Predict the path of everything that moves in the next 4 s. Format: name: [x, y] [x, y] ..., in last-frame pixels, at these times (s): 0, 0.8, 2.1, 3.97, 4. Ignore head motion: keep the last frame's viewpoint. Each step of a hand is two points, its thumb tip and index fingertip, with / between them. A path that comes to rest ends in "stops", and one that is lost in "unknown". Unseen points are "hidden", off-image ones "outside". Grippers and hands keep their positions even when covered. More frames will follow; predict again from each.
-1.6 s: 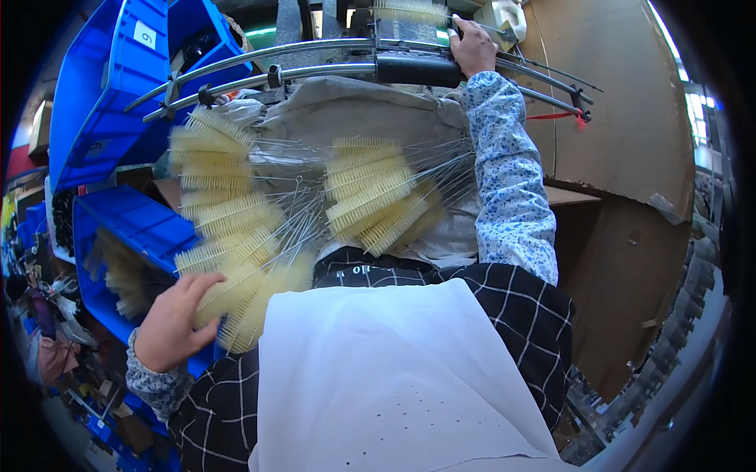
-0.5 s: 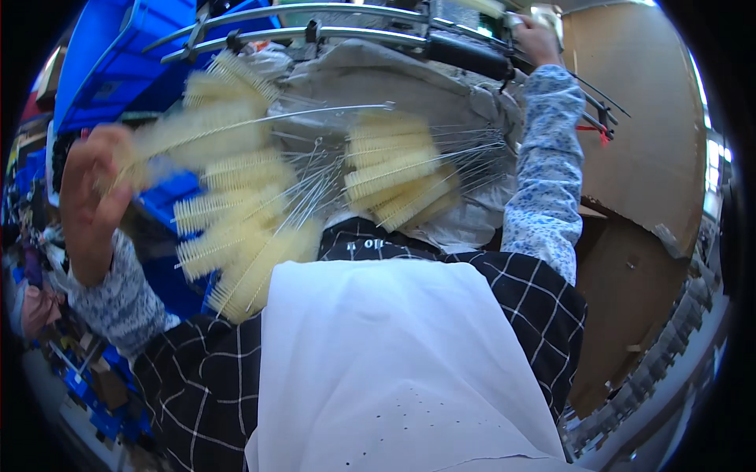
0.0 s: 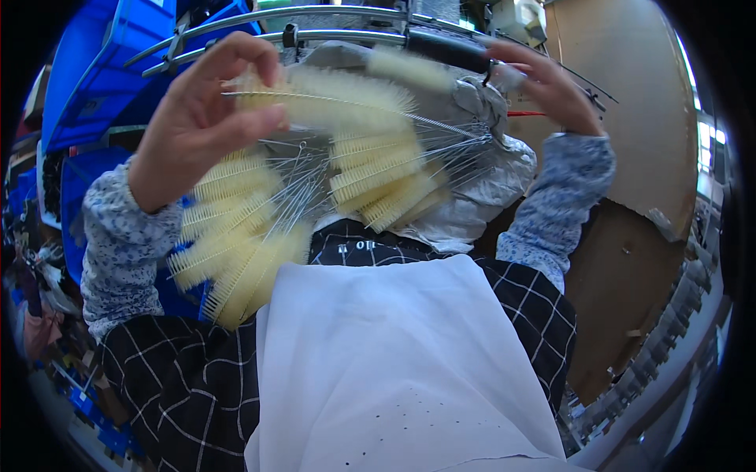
sliding carriage with black grip: [448, 51] [448, 51] [417, 43] [447, 49] [447, 49]
yellow bottle brush: [411, 70] [381, 102] stops
yellow bottle brush: [337, 101] outside outside [391, 116] [391, 116]
yellow bottle brush: hidden hidden [158, 238] outside [446, 2]
left hand: [272, 119]/[282, 68] [237, 320]/[253, 269] [138, 285]/[108, 242] [220, 291]/[208, 245] [228, 309]/[217, 262]
right hand: [497, 71]/[484, 46] [455, 9]/outside [463, 12]/outside [445, 27]/[430, 8] [461, 23]/[448, 4]

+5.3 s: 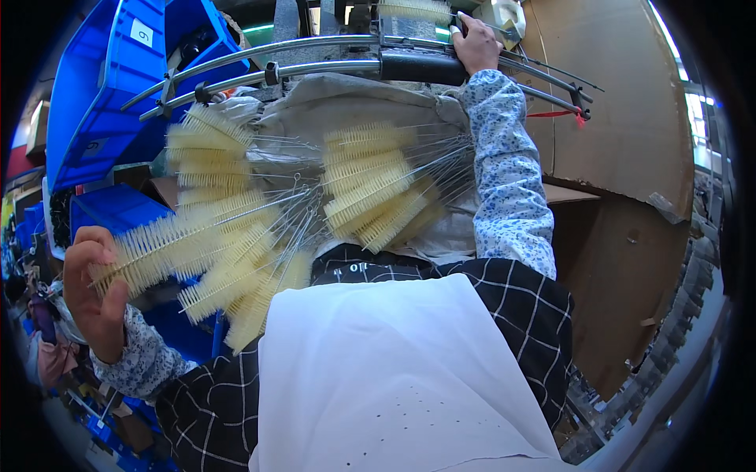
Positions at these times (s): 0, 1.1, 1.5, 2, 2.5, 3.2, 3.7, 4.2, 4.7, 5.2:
sliding carriage with black grip: [423, 66] [396, 65] [416, 67] [416, 67] [416, 67] [416, 67] [397, 67] [324, 67] [415, 67] [415, 67]
yellow bottle brush: [415, 9] [395, 5] [429, 10] [404, 58] [370, 129] [370, 129] [370, 129] [370, 129] [370, 129] hidden
yellow bottle brush: [162, 245] [158, 247] [213, 209] [277, 168] [400, 14] [398, 10] [395, 8] [330, 6] [418, 9] [404, 56]
yellow bottle brush: hidden hidden hidden hidden [227, 284] [175, 268] [166, 267] [176, 253] [166, 230] [296, 153]
left hand: [122, 291]/[106, 256] [125, 286]/[106, 254] [157, 252]/[147, 218] [254, 195]/[251, 144] [204, 313]/[205, 285] [142, 306]/[120, 290] [135, 307]/[110, 289] [139, 297]/[114, 275] [123, 283]/[104, 247] [245, 179]/[241, 142]
right hand: [452, 27]/[460, 13] [435, 24]/[436, 14] [481, 21]/[474, 14] [323, 174]/[304, 145] [421, 26]/[416, 18] [420, 16]/outside [434, 24]/[439, 11] [381, 17]/[380, 11] [463, 15]/[466, 9] [422, 102]/[403, 79]

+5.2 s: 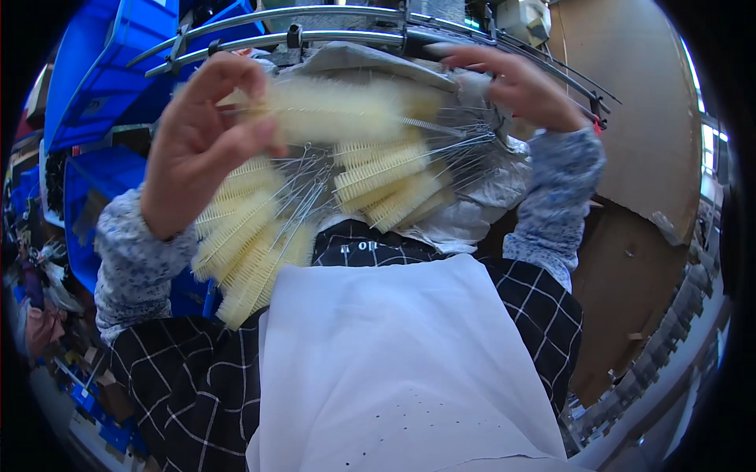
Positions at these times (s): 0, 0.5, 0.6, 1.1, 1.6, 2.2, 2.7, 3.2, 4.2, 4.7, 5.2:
sliding carriage with black grip: [444, 46] [444, 46] [444, 46] [444, 46] [444, 48] [362, 34] [430, 44] [449, 47] [449, 47] [449, 47] [431, 45]
yellow bottle brush: [433, 34] [402, 112] [402, 112] [402, 112] [402, 112] [402, 112] [402, 112] [402, 112] hidden hidden hidden
yellow bottle brush: [328, 111] outside outside outside outside outside outside [487, 9] [397, 90] stops
yellow bottle brush: hidden [246, 236] [246, 236] [227, 229] [152, 200] [148, 196] [129, 192] [208, 186] outside outside outside
yellow bottle brush: hidden hidden hidden hidden hidden hidden hidden hidden hidden [233, 213] [212, 200]
left hand: [263, 134]/[263, 91] [227, 289]/[220, 243] [232, 279]/[224, 237] [200, 261]/[202, 228] [125, 249]/[105, 215] [112, 244]/[90, 207] [84, 251]/[69, 212] [139, 220]/[135, 166] [260, 331]/[257, 281] [214, 258]/[225, 217] [167, 234]/[162, 210]
right hand: [458, 81]/[439, 55] [464, 13]/[461, 1] [462, 9]/outside [453, 3]/outside [486, 14]/[494, 1] outside [473, 10]/[477, 0] [534, 43]/[524, 30] [459, 4]/outside outside [469, 12]/outside

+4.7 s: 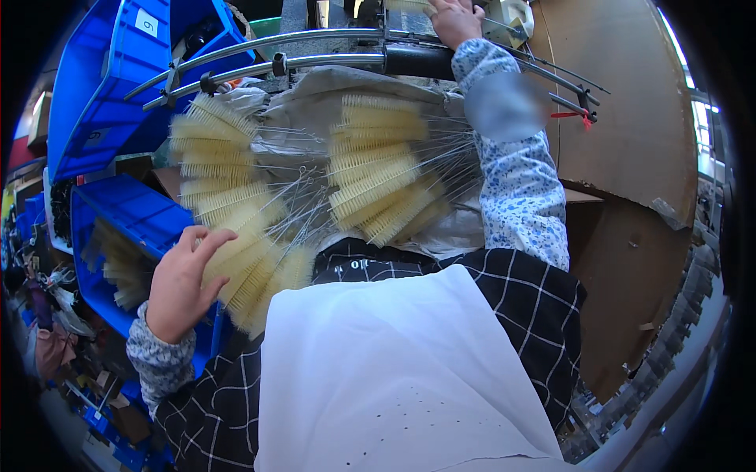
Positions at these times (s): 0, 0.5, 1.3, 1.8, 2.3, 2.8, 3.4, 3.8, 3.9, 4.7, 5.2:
sliding carriage with black grip: [425, 60] [408, 61] [407, 61] [425, 63] [425, 63] [425, 63] [426, 63] [399, 62] [381, 61] [421, 64] [421, 64]
yellow bottle brush: [408, 4] [404, 2] [403, 2] [444, 16] [380, 133] stops
yellow bottle brush: [234, 240] [214, 229] [162, 237] [209, 200] [312, 95] [405, 9] [420, 6] [399, 3] [377, 1] [428, 5] [426, 72]
yellow bottle brush: hidden hidden hidden hidden hidden [223, 237] [166, 233] [139, 251] [135, 258] [151, 242] [239, 169]
left hand: [219, 281]/[227, 244] [175, 262]/[168, 240] [114, 284]/[96, 260] [147, 241]/[130, 210] [224, 241]/[214, 178] [196, 266]/[198, 230] [138, 276]/[121, 241] [97, 296]/[83, 260] [97, 298]/[83, 261] [106, 275]/[92, 245] [186, 181]/[181, 138]
right hand: [429, 9]/outside [443, 21]/[449, 7] [445, 21]/[447, 8] [498, 42]/[488, 33] [368, 89]/[343, 68] [426, 19]/[416, 8] [455, 18]/[460, 0] [434, 20]/[437, 7] [422, 19]/[425, 7] [463, 19]/[464, 12] [493, 74]/[478, 54]

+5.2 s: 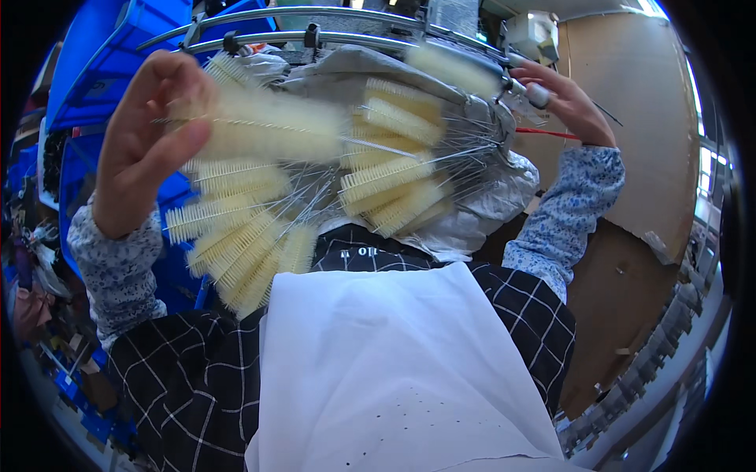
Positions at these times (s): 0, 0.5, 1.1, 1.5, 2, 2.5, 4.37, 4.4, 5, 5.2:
sliding carriage with black grip: [465, 59] [465, 59] [465, 59] [465, 59] [447, 58] [363, 42] [454, 61] stops
yellow bottle brush: [455, 68] [404, 117] stops
yellow bottle brush: [266, 126] [441, 8] [445, 6] outside [449, 1] outside [394, 150] stops
yellow bottle brush: [210, 217] [210, 217] [215, 217] [233, 194] [143, 181] [143, 187] [446, 4] [448, 6] outside [456, 4]
left hand: [201, 131]/[205, 81] [192, 231]/[187, 169] [177, 244]/[182, 212] [189, 216]/[185, 194] [93, 223]/[76, 218] [94, 222]/[72, 217] [213, 204]/[212, 172] [211, 199]/[210, 167] [222, 191]/[230, 164] [194, 182]/[198, 156]
right hand: [525, 83]/[511, 62] [461, 31]/[457, 14] [462, 14]/[460, 10] [463, 7]/outside [484, 26]/[491, 14] [425, 6]/outside [466, 19]/[463, 6] [466, 19]/[463, 6] [471, 10]/outside [494, 30]/[504, 17]

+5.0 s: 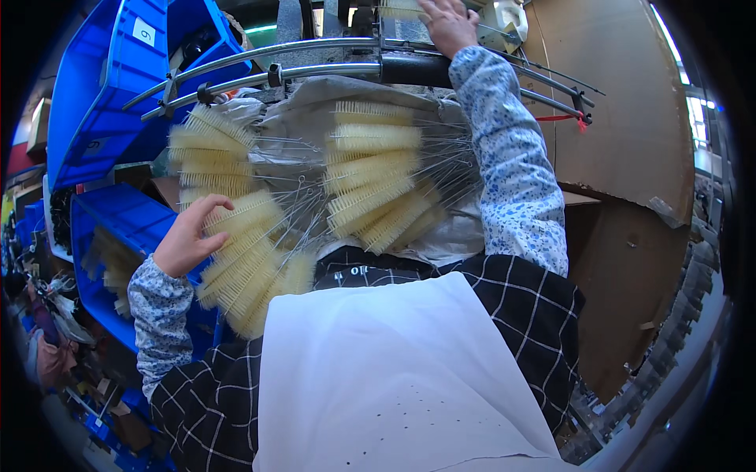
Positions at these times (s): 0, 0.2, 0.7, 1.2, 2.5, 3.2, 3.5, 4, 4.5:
sliding carriage with black grip: [422, 70] [422, 70] [381, 67] [352, 66] [425, 69] [425, 69] [425, 69] [422, 70] [416, 69]
yellow bottle brush: [402, 8] [416, 12] [376, 6] [353, 4] hidden [374, 142] stops
yellow bottle brush: [239, 212] [220, 206] [154, 214] [176, 178] [415, 15] [407, 7] [407, 10] [403, 9] [396, 8]
left hand: [220, 232]/[224, 206] [192, 228]/[192, 204] [114, 253]/[103, 219] [122, 220]/[113, 190] [398, 166]/[404, 98] [221, 235]/[212, 194] [214, 231]/[210, 197] [378, 114]/[399, 62] [370, 114]/[397, 61]
right hand: [430, 14]/[425, 2] [457, 30]/[464, 15] [420, 23]/[422, 12] [403, 21]/[401, 10] [439, 28]/[431, 15] [430, 17]/[415, 6] [420, 16]/[415, 8] [418, 17]/[412, 7] [419, 14]/[406, 6]

